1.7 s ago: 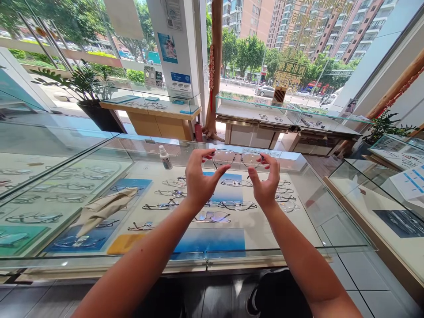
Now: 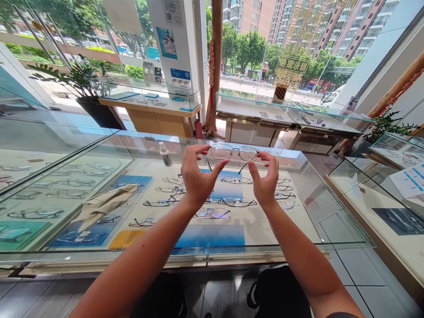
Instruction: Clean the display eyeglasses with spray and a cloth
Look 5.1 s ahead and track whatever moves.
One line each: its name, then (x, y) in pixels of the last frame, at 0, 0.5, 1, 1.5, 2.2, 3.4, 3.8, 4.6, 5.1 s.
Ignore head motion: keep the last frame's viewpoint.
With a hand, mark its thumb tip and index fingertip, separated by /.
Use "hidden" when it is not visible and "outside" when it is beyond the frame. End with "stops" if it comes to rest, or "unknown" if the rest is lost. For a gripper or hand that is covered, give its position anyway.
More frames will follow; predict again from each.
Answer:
right hand: (250, 163)/(257, 154) (252, 162)/(263, 154) (253, 162)/(264, 153) (253, 161)/(260, 152) (254, 162)/(260, 152) (253, 162)/(258, 151) (255, 161)/(258, 151) (262, 158)/(260, 155) (263, 155)/(257, 153)

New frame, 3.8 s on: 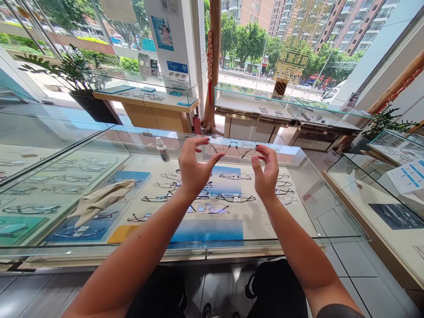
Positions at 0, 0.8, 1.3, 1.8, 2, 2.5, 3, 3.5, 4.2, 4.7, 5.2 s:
thin dark-rimmed eyeglasses: (233, 147) (236, 148) (235, 149) (235, 156) (235, 157) (238, 165) (239, 166) (238, 158) (236, 158) (240, 185) (239, 186)
left hand: (227, 153)/(210, 140) (228, 156)/(215, 140) (229, 157)/(216, 141) (234, 164)/(227, 149) (234, 165)/(228, 149) (236, 169)/(231, 150) (235, 169)/(232, 151) (236, 165)/(235, 167) (230, 164)/(228, 167) (234, 182)/(232, 186) (235, 180)/(233, 182)
right hand: (254, 156)/(257, 147) (261, 153)/(259, 151) (262, 151)/(256, 148) (247, 158)/(243, 158) (245, 159)/(242, 161) (243, 166)/(240, 168) (242, 167)/(238, 169) (241, 161)/(238, 162) (252, 155)/(249, 161) (280, 142)/(272, 165) (278, 142)/(269, 168)

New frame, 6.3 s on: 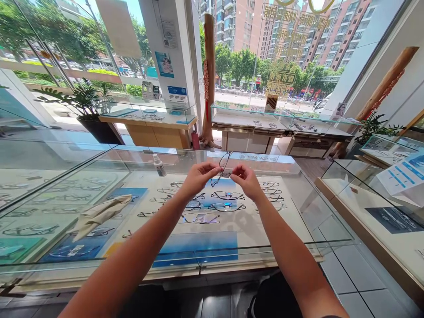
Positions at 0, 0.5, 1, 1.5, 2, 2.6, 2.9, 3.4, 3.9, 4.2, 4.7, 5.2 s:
thin dark-rimmed eyeglasses: (222, 169) (221, 172) (222, 168) (227, 169) (229, 175) (208, 162) (205, 162) (226, 166) (226, 172) (234, 168) (238, 169) (238, 170)
small spray bottle: (159, 165) (159, 165) (159, 165) (159, 165) (159, 165) (159, 165) (159, 165) (159, 165) (159, 165) (159, 165) (152, 164) (171, 168)
left hand: (222, 169)/(220, 171) (222, 172)/(220, 174) (219, 170)/(218, 174) (218, 174)/(216, 177) (224, 180)/(222, 183) (210, 161)/(208, 166) (208, 160)/(207, 165) (226, 174)/(225, 177) (218, 169)/(221, 171) (189, 156)/(189, 151) (155, 156)/(151, 152) unknown
right hand: (229, 175)/(233, 173) (224, 179)/(227, 175) (239, 167)/(243, 169) (240, 167)/(245, 169) (237, 167)/(242, 169) (227, 181)/(226, 178) (225, 182)/(224, 182) (220, 183)/(220, 175) (225, 180)/(223, 180) (232, 175)/(230, 178) (236, 173)/(233, 175) (235, 171)/(233, 174)

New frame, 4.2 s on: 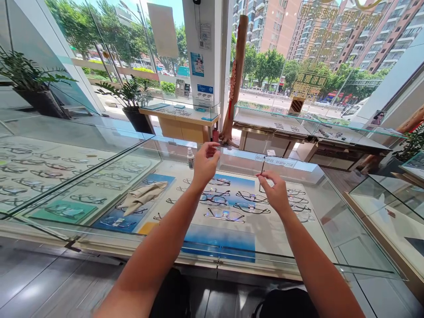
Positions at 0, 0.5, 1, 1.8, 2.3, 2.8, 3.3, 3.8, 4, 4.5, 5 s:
thin dark-rimmed eyeglasses: (263, 170) (267, 171) (266, 172) (257, 175) (253, 177) (261, 172) (264, 171) stops
small spray bottle: (191, 158) (184, 156) (201, 161) (238, 174) (239, 175) (245, 177) (237, 170) (190, 151) (189, 153) (186, 156) (187, 159)
left hand: (220, 153)/(220, 147) (188, 149)/(185, 145) unknown
right hand: (260, 176)/(257, 179) (264, 175)/(260, 176) (263, 173)/(260, 175) (258, 177)/(253, 181) (254, 179)/(250, 185) (263, 173)/(257, 177) (265, 172)/(260, 175) (267, 171)/(262, 174) stops

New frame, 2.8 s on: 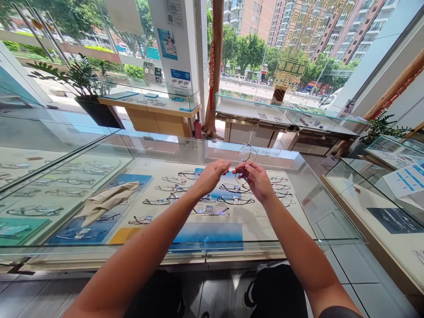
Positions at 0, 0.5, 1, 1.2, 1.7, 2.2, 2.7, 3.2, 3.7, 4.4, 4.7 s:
small spray bottle: (226, 170) (217, 163) (164, 146) (163, 148) (161, 152) stops
beige cleaning cloth: (108, 201) (108, 201) (108, 201) (108, 201) (108, 201) (108, 201) (96, 203) (81, 212) (109, 178) (248, 160) (243, 160)
left hand: (230, 161)/(226, 174) (222, 155)/(220, 167) (174, 151)/(170, 146) unknown

